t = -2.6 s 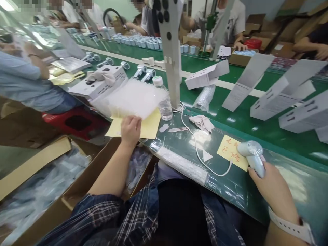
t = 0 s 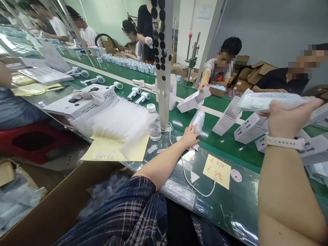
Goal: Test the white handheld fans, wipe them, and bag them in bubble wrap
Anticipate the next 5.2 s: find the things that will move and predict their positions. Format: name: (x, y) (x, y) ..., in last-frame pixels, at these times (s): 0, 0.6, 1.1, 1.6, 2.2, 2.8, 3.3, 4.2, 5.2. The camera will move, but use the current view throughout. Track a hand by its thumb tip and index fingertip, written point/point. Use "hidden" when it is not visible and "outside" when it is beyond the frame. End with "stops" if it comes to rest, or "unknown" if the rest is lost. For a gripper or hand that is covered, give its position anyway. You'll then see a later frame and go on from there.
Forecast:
pale blue handheld fan: (272, 103) (260, 111) hidden hidden hidden hidden hidden hidden hidden
bubble wrap bag: (274, 103) (262, 111) hidden hidden hidden hidden hidden hidden hidden
bubble-wrapped handheld fan: (197, 122) (201, 124) (202, 146) (197, 140) (207, 101) (197, 84) (200, 83) hidden (205, 90)
left hand: (197, 141)/(199, 137) (199, 126)/(200, 111) (200, 145)/(209, 137) (200, 143)/(199, 131) (191, 164)/(194, 161) (198, 176)/(200, 161) (199, 175)/(200, 161) (197, 172)/(197, 161) (197, 174)/(197, 161)
right hand: (268, 108)/(302, 94) (241, 112)/(256, 106) (232, 106)/(245, 103) (196, 156)/(199, 138) (212, 94)/(213, 93) (198, 83)/(204, 76) (201, 83)/(207, 72) unknown

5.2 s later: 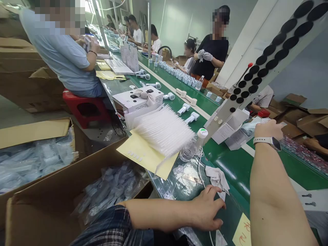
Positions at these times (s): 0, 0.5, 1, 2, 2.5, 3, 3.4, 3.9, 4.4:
bubble-wrapped handheld fan: (256, 126) (261, 129) (263, 135) (256, 136) (253, 136) hidden hidden hidden hidden
left hand: (223, 230)/(225, 210) (235, 234)/(238, 205) (243, 137)/(249, 127) (293, 170)/(298, 160) unknown
right hand: (259, 122)/(268, 124) (268, 128)/(272, 131) (266, 131)/(270, 130) unknown

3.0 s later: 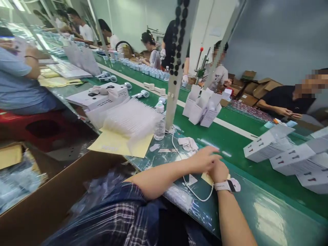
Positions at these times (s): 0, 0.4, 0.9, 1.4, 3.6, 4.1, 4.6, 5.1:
pale blue handheld fan: (161, 101) (161, 101) (161, 101) hidden hidden (188, 142) (192, 148) (194, 153)
pale blue handheld fan: (167, 110) (167, 110) (167, 110) (167, 110) hidden (201, 140) (206, 147) (207, 148)
white charging cable: (186, 183) (186, 183) (186, 183) (186, 183) (183, 175) (197, 194) (172, 192) (166, 151)
left hand: (215, 169)/(223, 162) (206, 177)/(215, 164) (204, 175)/(211, 160) (206, 172)/(211, 163) unknown
right hand: (207, 160)/(211, 160) (206, 160)/(210, 159) (205, 158)/(208, 158) (207, 179)/(214, 181) (198, 178)/(196, 169) (203, 177)/(202, 185) (188, 184)/(188, 196) (189, 183)/(188, 197)

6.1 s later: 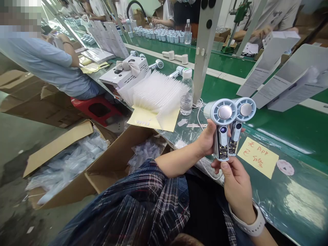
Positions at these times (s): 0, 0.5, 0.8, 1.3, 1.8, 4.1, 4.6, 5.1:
pale blue handheld fan: (222, 126) (224, 130) (225, 131) (214, 126) (201, 132) (206, 148) (204, 135) (218, 146)
pale blue handheld fan: (240, 122) (241, 126) (242, 128) (230, 125) (216, 130) (220, 154) (218, 136) (238, 143)
white charging cable: (210, 174) (210, 176) (209, 177) (205, 176) (193, 177) (178, 177) (180, 174) (187, 176)
white wiping cloth: hidden hidden hidden hidden hidden (222, 120) (218, 122) (212, 123)
left hand: (208, 121)/(227, 137) (210, 124)/(227, 140) (210, 125)/(227, 141) (200, 121)/(220, 137) (187, 125)/(206, 143) (207, 129)/(213, 154) (192, 122)/(207, 146) (220, 148)/(224, 150)
right hand: (222, 159)/(216, 165) (223, 163)/(226, 153) (219, 162)/(225, 146) (226, 161)/(234, 146) unknown

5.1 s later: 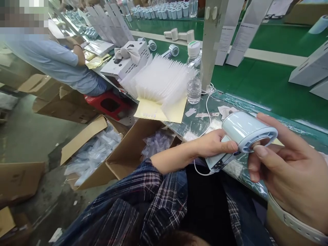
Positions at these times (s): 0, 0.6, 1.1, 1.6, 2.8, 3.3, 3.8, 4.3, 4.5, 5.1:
pale blue handheld fan: (235, 138) (234, 137) (232, 138) (232, 138) (219, 123) (227, 118) (224, 126) (232, 130) (232, 132) (247, 132)
pale blue handheld fan: (262, 134) (260, 133) (258, 134) (257, 133) (237, 122) (249, 111) (253, 117) (252, 123) (300, 148) (300, 158)
white charging cable: (198, 171) (198, 170) (197, 170) (197, 170) (201, 172) (225, 169) (225, 167) (257, 165) stops
left hand: (240, 141)/(242, 142) (239, 147)/(241, 144) (241, 148)/(238, 145) (241, 148)/(239, 144) (204, 115)/(221, 134) (202, 107)/(233, 129) (191, 116)/(229, 133) (240, 140)/(246, 132) (239, 141)/(245, 132) (257, 160)/(245, 138)
right hand: (249, 142)/(255, 118) (249, 144)/(255, 118) (247, 143)/(254, 118) (244, 143)/(252, 119) (255, 129)/(248, 137) (231, 158)/(225, 164) (240, 156)/(239, 172) (257, 151)/(265, 135) (265, 160)/(272, 149) (276, 168)/(277, 154)

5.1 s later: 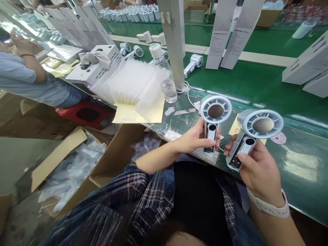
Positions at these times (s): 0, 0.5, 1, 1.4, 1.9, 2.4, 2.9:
pale blue handheld fan: (213, 122) (214, 121) (212, 122) (210, 120) (211, 120) (205, 118) (210, 120)
pale blue handheld fan: (252, 137) (242, 131) (240, 135) (242, 136) (238, 135) (245, 133) (256, 133)
left hand: (220, 145)/(214, 128) (219, 143)/(212, 127) (218, 138)/(211, 126) (216, 136)/(211, 124) (216, 134)/(212, 122) (216, 128)/(207, 116) (206, 121)/(207, 120)
right hand: (236, 149)/(238, 137) (230, 144)/(229, 133) (230, 145)/(228, 137) (234, 145)/(229, 139) (236, 145)/(225, 138) (242, 141)/(233, 134) (243, 144)/(242, 133)

